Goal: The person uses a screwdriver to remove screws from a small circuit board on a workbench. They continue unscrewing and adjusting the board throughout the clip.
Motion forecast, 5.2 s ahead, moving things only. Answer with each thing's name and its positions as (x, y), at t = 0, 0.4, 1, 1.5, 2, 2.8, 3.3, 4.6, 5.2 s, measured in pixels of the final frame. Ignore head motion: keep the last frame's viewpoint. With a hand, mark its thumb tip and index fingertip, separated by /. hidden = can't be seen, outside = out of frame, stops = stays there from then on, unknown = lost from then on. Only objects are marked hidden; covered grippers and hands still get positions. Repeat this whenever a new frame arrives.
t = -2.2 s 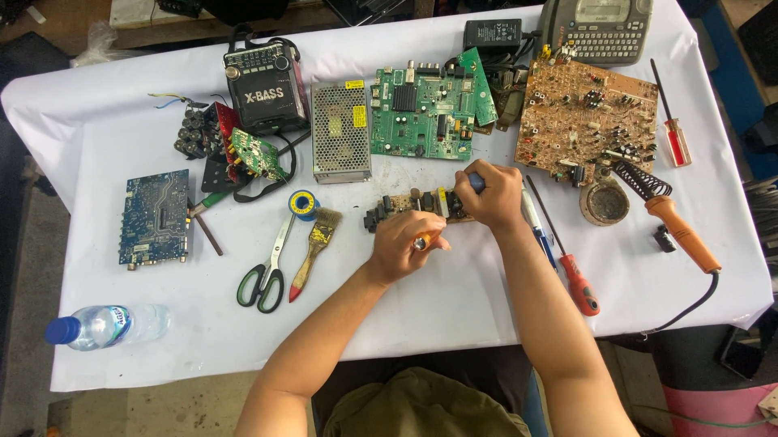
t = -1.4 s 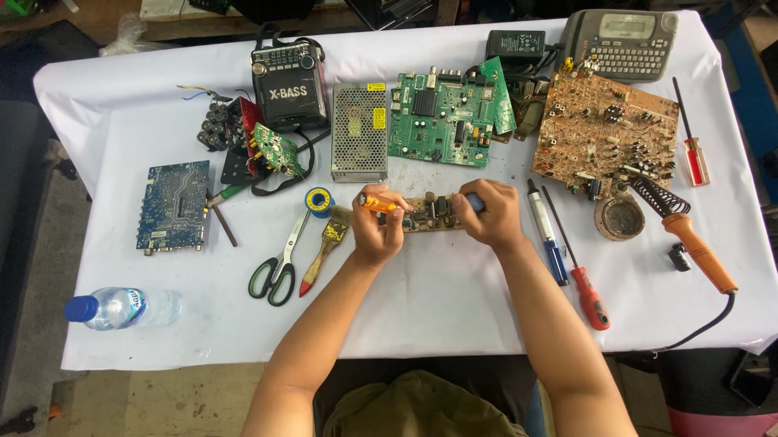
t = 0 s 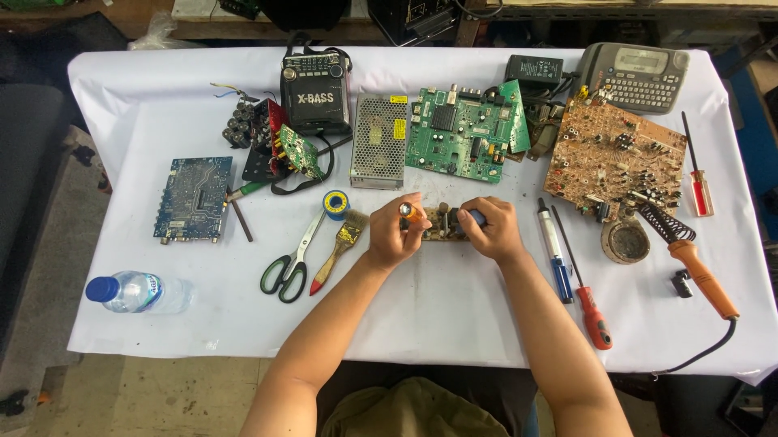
blue-handled screwdriver: (475, 218) (476, 218) (475, 220) (473, 223) (469, 226) (456, 230) (453, 226) (455, 217) (456, 214)
right hand: (459, 210)/(459, 215) (465, 210)/(463, 215) (462, 212)/(461, 218) (459, 216)/(459, 222) (456, 218)/(455, 225) (439, 233)/(447, 222) (437, 236)/(445, 220) (436, 223)/(448, 210) (438, 219)/(451, 206)

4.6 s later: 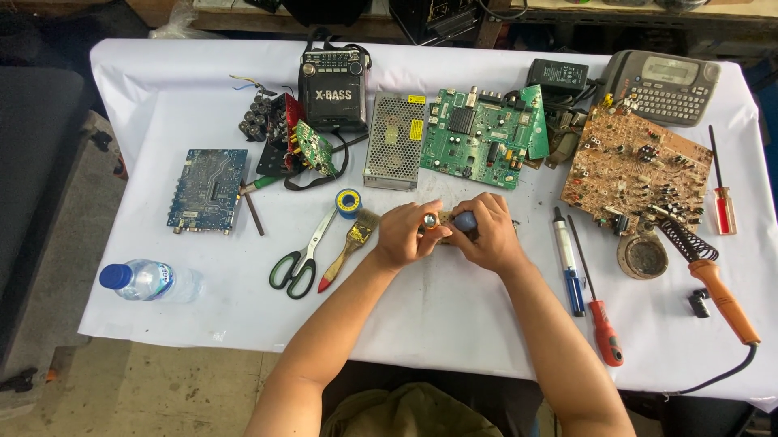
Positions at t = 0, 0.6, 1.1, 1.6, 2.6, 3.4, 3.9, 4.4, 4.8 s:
right hand: (443, 227)/(456, 214) (445, 223)/(459, 211) (448, 218)/(462, 211) (447, 218)/(462, 208) (457, 214)/(470, 207) (450, 217)/(464, 209) stops

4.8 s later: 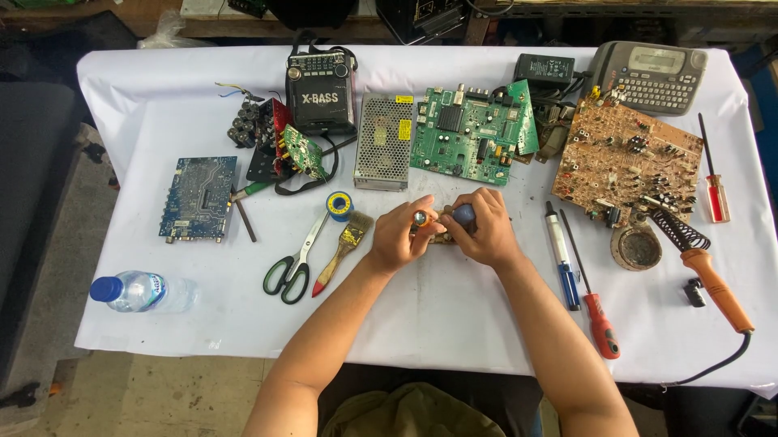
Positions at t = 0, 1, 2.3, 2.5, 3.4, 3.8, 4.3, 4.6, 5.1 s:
orange-handled screwdriver: (423, 221) (410, 218) (422, 217) (416, 217) (416, 224) (398, 216) (409, 218) (410, 218) (400, 209)
blue-handled screwdriver: (462, 214) (458, 214) (458, 211) (457, 212) (460, 208) (461, 213) (447, 225) stops
left hand: (439, 227)/(431, 194) (428, 223)/(414, 192) (438, 221)/(427, 191) (434, 219)/(423, 189) (433, 225)/(426, 194) (414, 222)/(405, 192) (425, 221)/(416, 191) (425, 224)/(418, 192) (415, 211)/(404, 183)
right hand: (442, 217)/(455, 208) (440, 217)/(453, 207) (442, 214)/(455, 203) (440, 217)/(452, 199) (446, 214)/(459, 196) (447, 214)/(459, 198) (427, 231)/(436, 210) (429, 234)/(436, 211) (429, 237)/(434, 212)

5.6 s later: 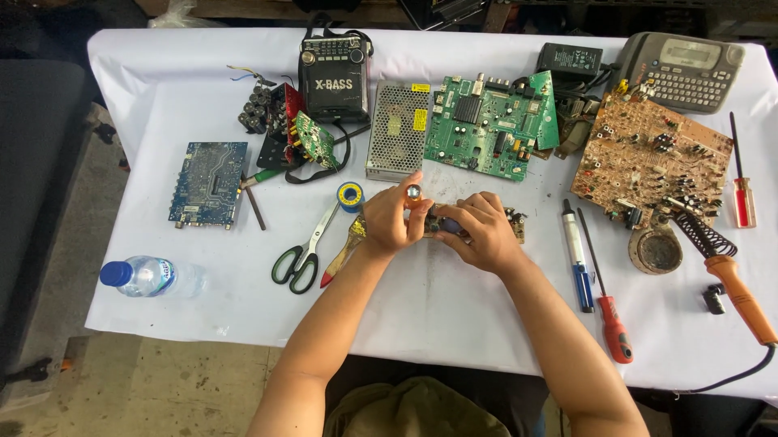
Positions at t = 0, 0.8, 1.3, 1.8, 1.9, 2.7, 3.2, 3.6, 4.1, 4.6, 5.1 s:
orange-handled screwdriver: (416, 199) (404, 193) (405, 193) (400, 198) (409, 203) (426, 210) (430, 211) (429, 209) (433, 214) stops
blue-handled screwdriver: (450, 225) (443, 224) (443, 223) (449, 219) (466, 209) (463, 208) (463, 209) (463, 210) (468, 206) stops
left hand: (430, 201)/(419, 172) (422, 192)/(407, 166) (421, 193)/(407, 167) (420, 202)/(406, 176) (426, 206)/(412, 179) (442, 215)/(432, 184) (447, 218)/(437, 186) (448, 218)/(436, 186) (449, 219)/(440, 189) stops
right hand: (433, 234)/(439, 211) (436, 232)/(435, 215) (438, 230)/(438, 209) (441, 225)/(447, 204) (458, 217)/(470, 193) (450, 211)/(458, 193) (450, 215)/(457, 194) (450, 215)/(457, 196) (457, 209)/(465, 191) stops

